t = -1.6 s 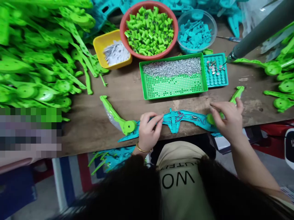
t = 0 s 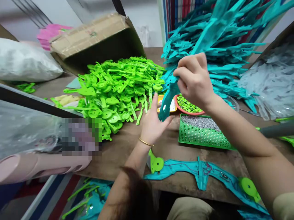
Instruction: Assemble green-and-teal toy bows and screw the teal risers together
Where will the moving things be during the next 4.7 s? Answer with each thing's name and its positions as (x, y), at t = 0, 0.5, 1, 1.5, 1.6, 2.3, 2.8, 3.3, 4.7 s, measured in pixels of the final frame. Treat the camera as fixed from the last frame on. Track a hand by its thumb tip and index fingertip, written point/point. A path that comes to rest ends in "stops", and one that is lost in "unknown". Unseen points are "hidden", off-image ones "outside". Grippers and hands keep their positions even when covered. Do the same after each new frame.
teal riser cover half: (195, 55) (149, 92) (152, 95) (158, 98) (157, 98) (155, 108) (164, 201) outside outside
small green plastic clip: hidden hidden (181, 137) (186, 145) (186, 145) (191, 155) outside outside hidden
small green plastic clip: hidden hidden hidden hidden hidden hidden hidden (193, 112) (161, 158)
left hand: (176, 116)/(162, 96) (158, 125)/(155, 114) (150, 118)/(164, 110) (159, 125)/(174, 116) (159, 127)/(172, 115) (152, 138)/(171, 128) (101, 154)/(117, 154) (145, 160)/(155, 164) (149, 156)/(169, 167)
right hand: (176, 77)/(169, 77) (189, 98)/(187, 96) (180, 138)/(177, 133) (185, 147)/(186, 141) (183, 149)/(184, 143) (189, 149)/(191, 158) (194, 105)/(196, 106) (193, 112)/(190, 109) (161, 157)/(165, 158)

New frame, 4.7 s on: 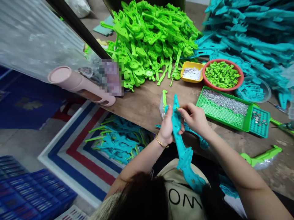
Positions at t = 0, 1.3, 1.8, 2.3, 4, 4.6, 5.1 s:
teal bow body with green limbs: (201, 139) (201, 139) (201, 139) (211, 133) (210, 143) (211, 141) (211, 140)
teal riser cover half: (185, 158) (188, 129) (232, 118) (243, 138) (211, 139) (211, 135) (211, 135)
small green plastic clip: (178, 110) hidden (209, 45) hidden hidden hidden hidden
left hand: (170, 103)/(183, 119) (138, 82)/(159, 78) (187, 99)/(188, 98) (179, 126)/(177, 118) (163, 126)/(163, 131) (160, 121)/(163, 127) (160, 120)/(165, 126)
right hand: (179, 108)/(181, 112) (205, 157)/(197, 138) (244, 143)/(237, 137) (256, 161)/(256, 148) (235, 150)/(234, 137) stops

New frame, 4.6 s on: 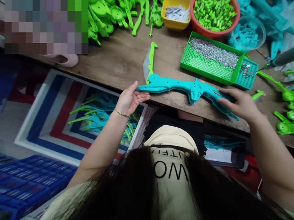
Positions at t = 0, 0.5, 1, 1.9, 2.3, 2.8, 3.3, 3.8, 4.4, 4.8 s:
teal bow body with green limbs: (195, 94) (195, 94) (192, 97) (211, 88) (214, 86) (207, 88) (204, 92) (199, 103) (213, 102) (226, 97)
teal riser cover half: (196, 90) (195, 90) (194, 93) (206, 87) (211, 85) (207, 87) (207, 90) (202, 101) (217, 99) (228, 93)
left hand: (138, 79)/(144, 88) (138, 78)/(146, 87) (164, 71)/(161, 72) (235, 112)/(217, 107) (241, 111)/(218, 105) (236, 111)/(231, 103) (247, 109)/(231, 107) (237, 100)/(221, 99) (209, 96)/(195, 94) (215, 92)/(198, 91)
right hand: (219, 99)/(219, 90) (217, 102)/(219, 91) (215, 108)/(216, 96) (247, 116)/(245, 115) (232, 121)/(229, 118) (233, 123)/(225, 121) (242, 118)/(232, 116) (245, 114)/(237, 114) (264, 115)/(255, 111) (230, 95)/(221, 105)

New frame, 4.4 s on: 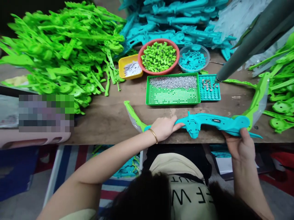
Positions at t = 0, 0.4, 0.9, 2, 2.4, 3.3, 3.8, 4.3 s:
teal bow body with green limbs: (192, 125) (198, 121) (204, 116) (208, 126) (187, 134) (177, 131) (177, 126) (178, 123)
teal riser cover half: (192, 123) (198, 118) (203, 114) (207, 124) (186, 131) (177, 129) (177, 123) (179, 121)
left hand: (182, 125)/(173, 123) (183, 124)/(173, 122) (179, 117)/(172, 119) (179, 121)/(173, 119) (171, 135)/(175, 124) (152, 144)/(150, 146) (141, 133)/(141, 133) (140, 127)/(141, 123)
right hand: (243, 127)/(237, 122) (199, 120)/(198, 129) (162, 138)/(166, 143) (158, 143)/(160, 143) (157, 153)/(160, 149) (142, 154)/(144, 163) (176, 91)/(176, 90) (182, 62)/(184, 61)

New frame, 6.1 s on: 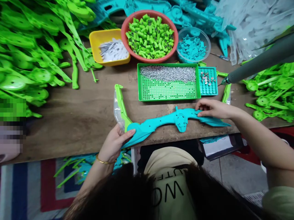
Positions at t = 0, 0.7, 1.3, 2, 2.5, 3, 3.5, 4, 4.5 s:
teal bow body with green limbs: (181, 120) (181, 121) (185, 122) (186, 125) (188, 124) (180, 126) (178, 126) (172, 130) (170, 132)
teal riser cover half: (181, 117) (181, 119) (185, 120) (186, 123) (187, 122) (180, 124) (177, 124) (172, 129) (169, 131)
grey electric screwdriver: (262, 60) (262, 60) (262, 60) (262, 60) (169, 49) (155, 62) (153, 65) (103, 68) (105, 72)
left hand: (137, 130)/(132, 125) (137, 134)/(130, 125) (142, 135)/(134, 129) (120, 99)/(124, 101) (132, 98)/(131, 96) (134, 99)/(131, 100) (133, 99)/(131, 100) (133, 99)/(132, 100) (136, 101)/(132, 100)
right hand: (197, 115)/(196, 110) (197, 118)/(194, 114) (188, 118)/(183, 111) unknown

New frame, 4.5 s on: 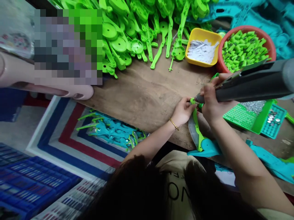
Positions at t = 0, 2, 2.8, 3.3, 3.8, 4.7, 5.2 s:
teal bow body with green limbs: (225, 150) (251, 146) (248, 140) (244, 141) (245, 139) (245, 142) (245, 148)
teal riser cover half: (225, 149) (250, 144) (248, 138) (243, 139) (245, 137) (245, 140) (245, 146)
grey electric screwdriver: (248, 84) (265, 115) (283, 91) (269, 133) (284, 111) (284, 129) (269, 137)
left hand: (199, 104)/(195, 101) (203, 118)/(191, 108) (204, 126)/(189, 109) (206, 125)/(189, 109) (204, 126)/(189, 109) (201, 121)/(194, 114) (201, 122)/(195, 115)
right hand: (207, 83)/(218, 74) (228, 105)/(251, 94) (253, 85)/(277, 74) (237, 129)/(261, 122) (253, 99)/(261, 88) (269, 128)/outside (225, 133)/(237, 116)

